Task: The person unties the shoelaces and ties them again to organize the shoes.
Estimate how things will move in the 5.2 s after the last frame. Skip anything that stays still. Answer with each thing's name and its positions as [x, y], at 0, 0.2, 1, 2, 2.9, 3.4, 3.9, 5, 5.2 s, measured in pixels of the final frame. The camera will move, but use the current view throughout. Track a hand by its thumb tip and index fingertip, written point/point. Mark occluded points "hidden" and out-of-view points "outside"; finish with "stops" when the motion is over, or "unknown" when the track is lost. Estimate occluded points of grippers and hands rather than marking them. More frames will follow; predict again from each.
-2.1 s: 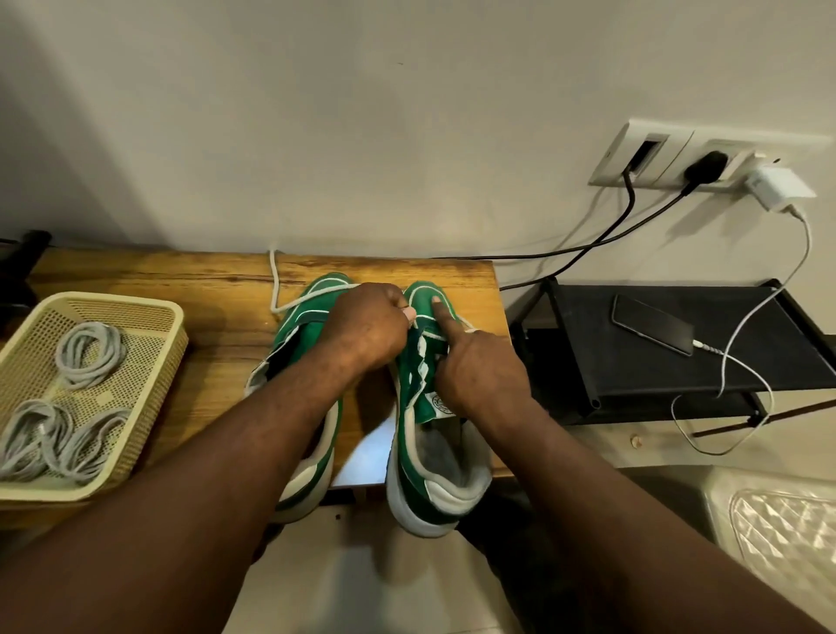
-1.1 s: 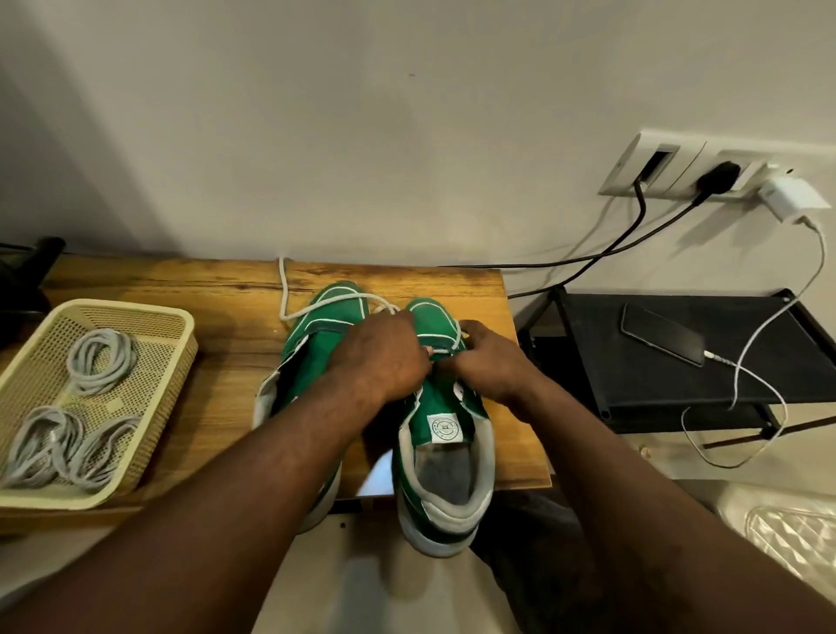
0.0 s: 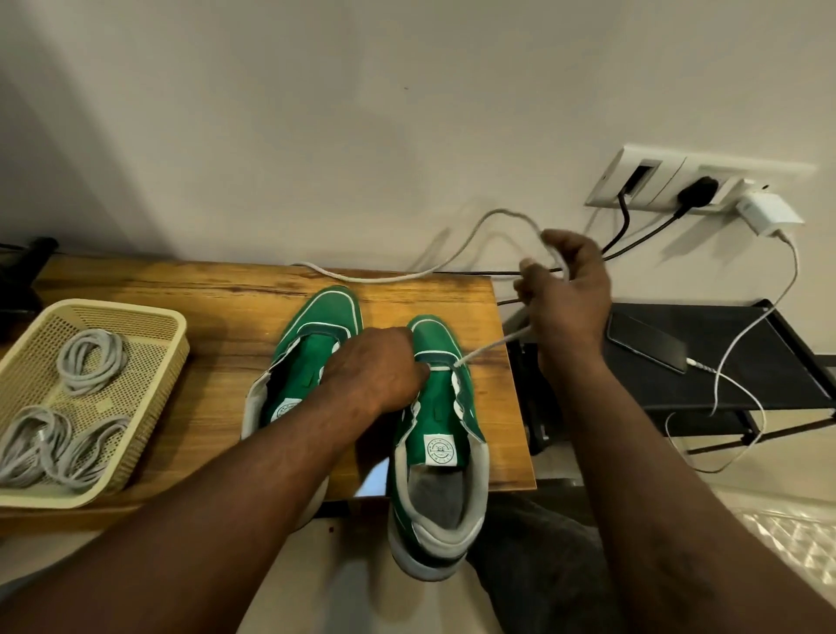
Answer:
green and white sneaker: [438, 444] [439, 445] [431, 433] [429, 438] [427, 439] [423, 438] stops
light grey shoelace: [490, 346] [467, 364] [417, 347] [418, 331] [418, 350] [416, 355] [420, 356] [465, 367] [445, 365]
left hand: [430, 361]/[409, 361] [405, 362]/[405, 362] [401, 313]/[404, 318] [428, 344]/[406, 349] [391, 334]/[402, 292] [406, 343]/[394, 350] [410, 329]/[389, 342] [432, 350]/[406, 346] [430, 364]/[424, 333]
right hand: [531, 266]/[550, 241] [462, 327]/[493, 307] [427, 377]/[420, 321] [434, 381]/[427, 317] [427, 382]/[430, 312] [415, 382]/[417, 317] [437, 359]/[466, 325] [509, 363]/[523, 346] [454, 366]/[469, 347]

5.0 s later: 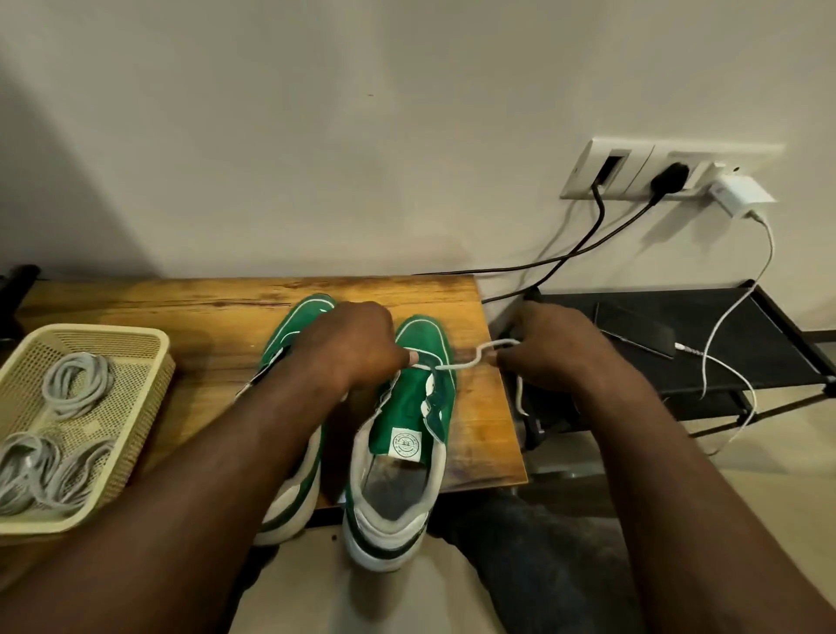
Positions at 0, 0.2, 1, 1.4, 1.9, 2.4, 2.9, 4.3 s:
light grey shoelace: [447, 366] [428, 366] [442, 340] [453, 340] [423, 362] [422, 377] [402, 308] [441, 363]
left hand: [413, 352]/[388, 350] [413, 366]/[405, 336] [405, 364]/[425, 321] [414, 369]/[426, 327] [413, 241]/[423, 237] outside outside [413, 371]/[433, 333]
right hand: [489, 360]/[503, 342] [437, 366]/[451, 346] [471, 317]/[482, 331] [495, 362]/[508, 385] [473, 272]/[478, 285] [532, 178]/[499, 175] [564, 122]/[517, 112] [460, 362]/[454, 373]

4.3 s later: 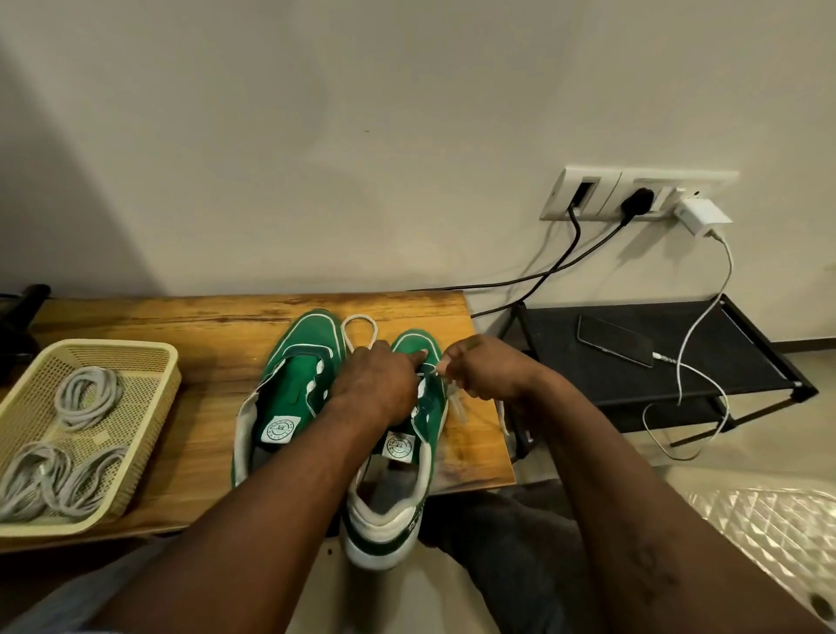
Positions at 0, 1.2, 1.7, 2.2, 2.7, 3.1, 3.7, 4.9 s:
green and white sneaker: [400, 447] [410, 462] [410, 462] [410, 462] [410, 462] [408, 443] [412, 445] [400, 450]
light grey shoelace: [434, 370] [501, 267] [558, 157] [497, 248] [404, 366] [399, 370] [400, 375] [408, 374]
left hand: [408, 378]/[426, 344] outside outside outside [380, 325]/[380, 336] [374, 362]/[371, 362] [387, 360]/[374, 378] [329, 323]/[375, 293]
right hand: [451, 369]/[446, 380] outside unknown

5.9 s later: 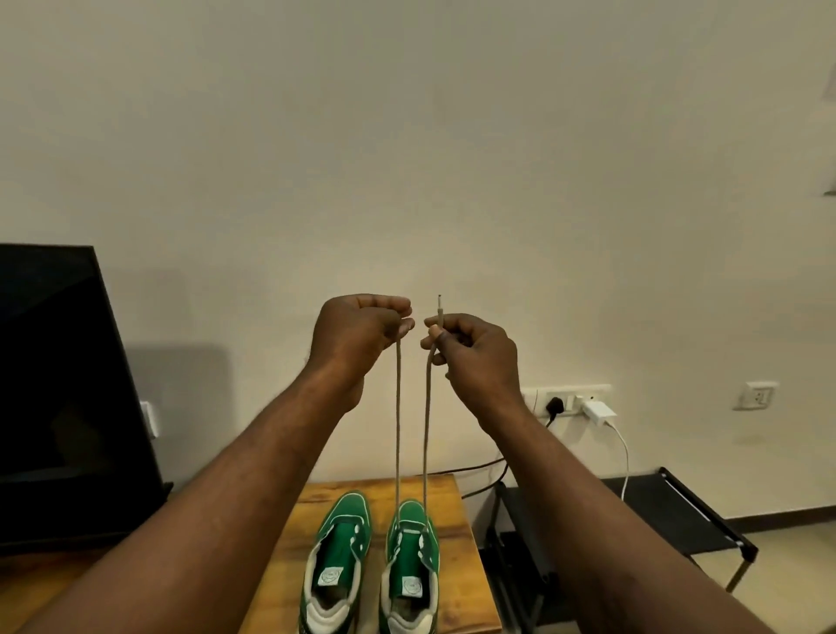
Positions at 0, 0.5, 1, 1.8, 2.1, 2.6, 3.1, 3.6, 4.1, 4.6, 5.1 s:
light grey shoelace: [427, 425] [424, 417] [423, 407] [424, 397] [422, 397] [412, 421] [401, 527] [395, 552] [401, 554] [411, 517] [412, 519]
left hand: [389, 334]/[405, 312] [388, 318]/[400, 306] [403, 296]/[400, 294] [404, 274]/[404, 259] [400, 273]/[400, 256] [401, 306]/[399, 293] [389, 449]/[387, 447] [387, 520]/[390, 523] [400, 596]/[383, 575] [390, 516]/[380, 523] [406, 526]/[396, 524]
right hand: [441, 326]/[432, 321] [435, 317]/[423, 307] [432, 297]/[414, 299] [438, 283]/[416, 281] [434, 283]/[413, 280] [432, 313]/[410, 312] [420, 460]/[409, 463] [415, 525]/[414, 533] [411, 556]/[409, 562] [439, 481]/[435, 492] [424, 499]/[416, 497]

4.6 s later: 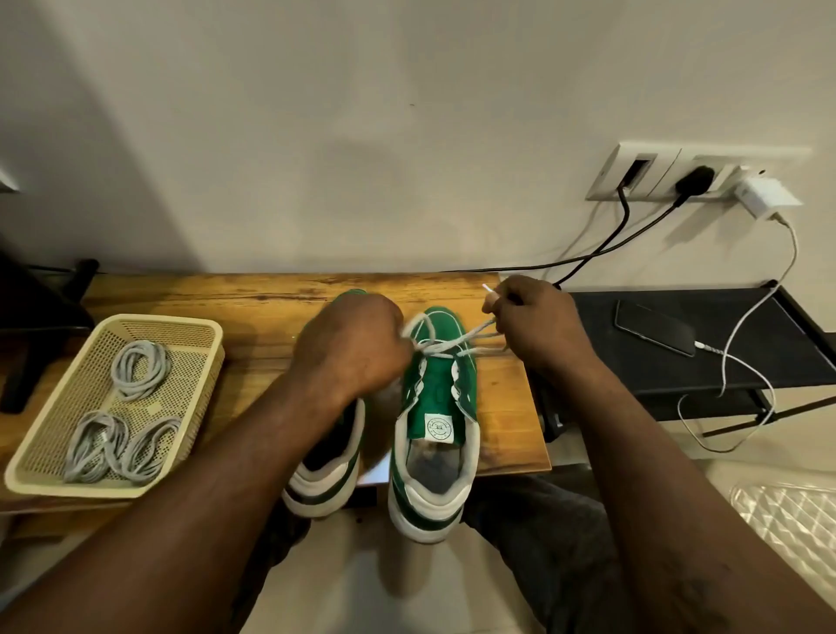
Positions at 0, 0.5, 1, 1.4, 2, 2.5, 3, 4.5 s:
light grey shoelace: [444, 346] [445, 345] [411, 351] [422, 364] [414, 351] stops
left hand: [411, 343]/[395, 354] [436, 358]/[420, 352] [392, 366]/[396, 371] [411, 386]/[415, 367] [402, 378]/[408, 363] [407, 378]/[413, 366] [403, 379]/[412, 370] [396, 377]/[404, 366]
right hand: [494, 295]/[485, 310] [467, 320]/[453, 314] [434, 364]/[435, 367] [440, 366]/[437, 367] [431, 359]/[427, 358] [427, 364]/[433, 365] [422, 364]/[430, 366] [428, 355]/[428, 358]

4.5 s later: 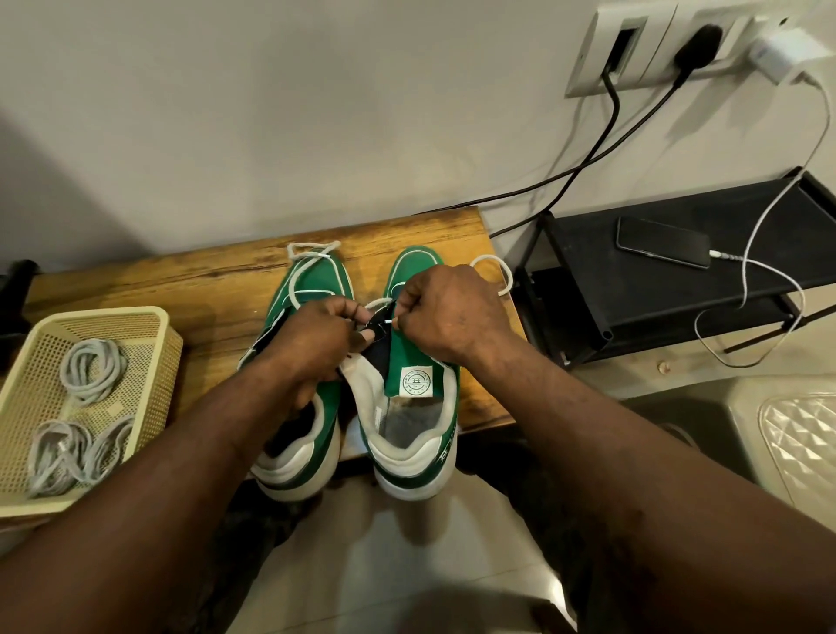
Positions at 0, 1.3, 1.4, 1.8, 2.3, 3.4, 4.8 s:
green and white sneaker: [413, 376] [415, 377] [417, 376] [422, 376] [422, 376] [419, 370] [436, 372]
light grey shoelace: [381, 306] [388, 303] [387, 301] [385, 304] [384, 303] [378, 294] [411, 316]
left hand: [368, 338]/[373, 325] [376, 294]/[389, 311] [377, 304]/[387, 310] [388, 310]/[374, 331] [375, 315]/[379, 322] [328, 239]/[335, 244] [385, 312]/[381, 325]
right hand: [398, 308]/[400, 312] [394, 321]/[399, 326] [393, 321]/[396, 325] [399, 330]/[399, 326] [401, 323]/[402, 316] [405, 337]/[405, 320] [420, 328]/[421, 300]

